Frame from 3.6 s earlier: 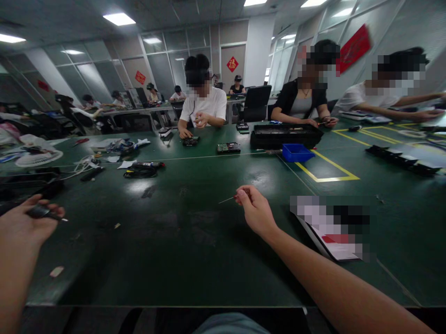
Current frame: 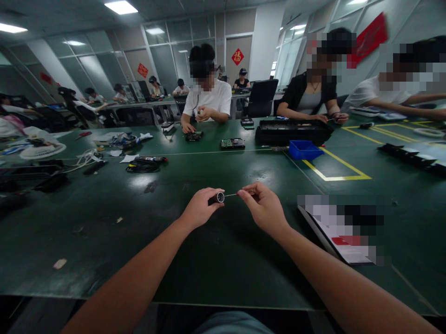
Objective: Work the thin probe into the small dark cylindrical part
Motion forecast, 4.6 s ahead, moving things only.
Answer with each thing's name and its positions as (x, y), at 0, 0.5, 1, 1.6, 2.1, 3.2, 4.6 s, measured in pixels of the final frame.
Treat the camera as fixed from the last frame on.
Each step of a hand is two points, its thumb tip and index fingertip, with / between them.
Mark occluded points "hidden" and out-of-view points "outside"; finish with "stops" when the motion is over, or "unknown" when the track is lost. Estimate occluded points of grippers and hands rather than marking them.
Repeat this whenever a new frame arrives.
right hand: (240, 191)/(242, 194) (241, 194)/(238, 193) (244, 189)/(237, 187) (246, 189)/(239, 187) (245, 187)/(237, 190) (249, 184)/(245, 188) (245, 190)/(242, 191)

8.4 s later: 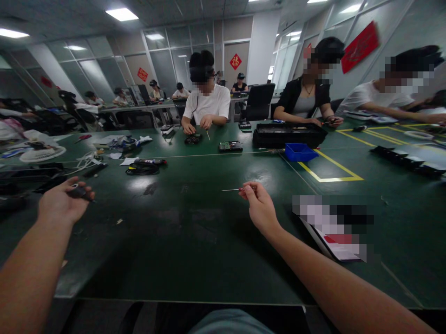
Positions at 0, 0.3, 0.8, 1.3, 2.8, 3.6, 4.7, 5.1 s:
thin red-handled screwdriver probe: (238, 189) (239, 189) (239, 189) (236, 196) (235, 195) (234, 196) (236, 198) (235, 192)
dark cylindrical connector: (79, 193) (142, 180) (210, 192) (210, 196) (214, 197) stops
left hand: (81, 189)/(78, 183) (143, 172)/(145, 162) (213, 193)/(217, 179) (211, 201)/(216, 190) (218, 202)/(222, 191) (218, 202)/(221, 192) (219, 203)/(223, 193) (219, 201)/(222, 189)
right hand: (247, 186)/(243, 186) (247, 185)/(243, 186) (247, 185)/(244, 185) (241, 187)/(239, 193) (238, 188)/(246, 206) (237, 191)/(233, 194) (242, 190)/(235, 193) (241, 188)/(238, 189)

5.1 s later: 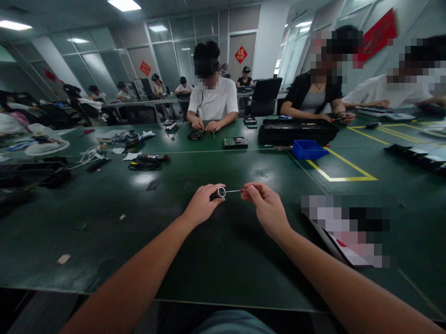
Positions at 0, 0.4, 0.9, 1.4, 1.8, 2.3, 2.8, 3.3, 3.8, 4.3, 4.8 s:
right hand: (248, 186)/(244, 187) (252, 183)/(248, 186) (256, 182)/(252, 187) (254, 183)/(249, 186) (249, 187)/(245, 190) (250, 186)/(246, 189) (249, 186)/(245, 189) (244, 186)/(246, 194) (249, 186)/(242, 195) (249, 187)/(248, 186) (259, 181)/(253, 186)

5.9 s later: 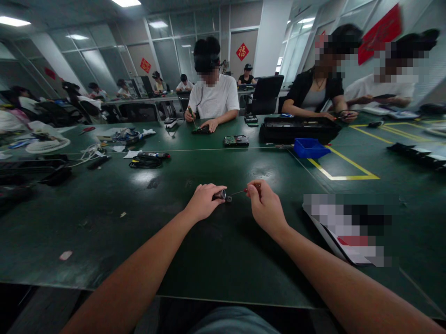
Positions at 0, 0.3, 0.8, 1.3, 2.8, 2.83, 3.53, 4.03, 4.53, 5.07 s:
dark cylindrical connector: (221, 195) (212, 183) (226, 194) (215, 188) hidden hidden hidden hidden hidden hidden
dark cylindrical connector: hidden hidden hidden hidden hidden hidden hidden (115, 177) (201, 180) (221, 194)
left hand: (223, 200)/(227, 189) (217, 189)/(217, 179) (232, 200)/(232, 193) (222, 193)/(222, 190) unknown

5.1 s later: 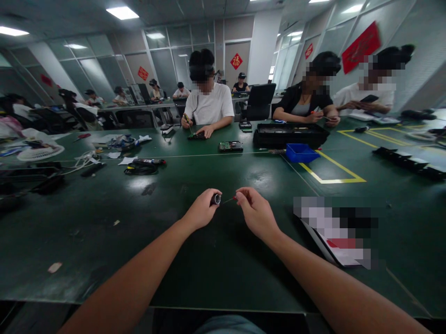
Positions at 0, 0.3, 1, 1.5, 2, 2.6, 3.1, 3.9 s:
right hand: (238, 193)/(235, 195) (239, 192)/(237, 199) (244, 188)/(242, 192) (237, 192)/(242, 200) (239, 196)/(234, 191) (245, 189)/(239, 183) (247, 187)/(242, 189) (250, 185)/(245, 189)

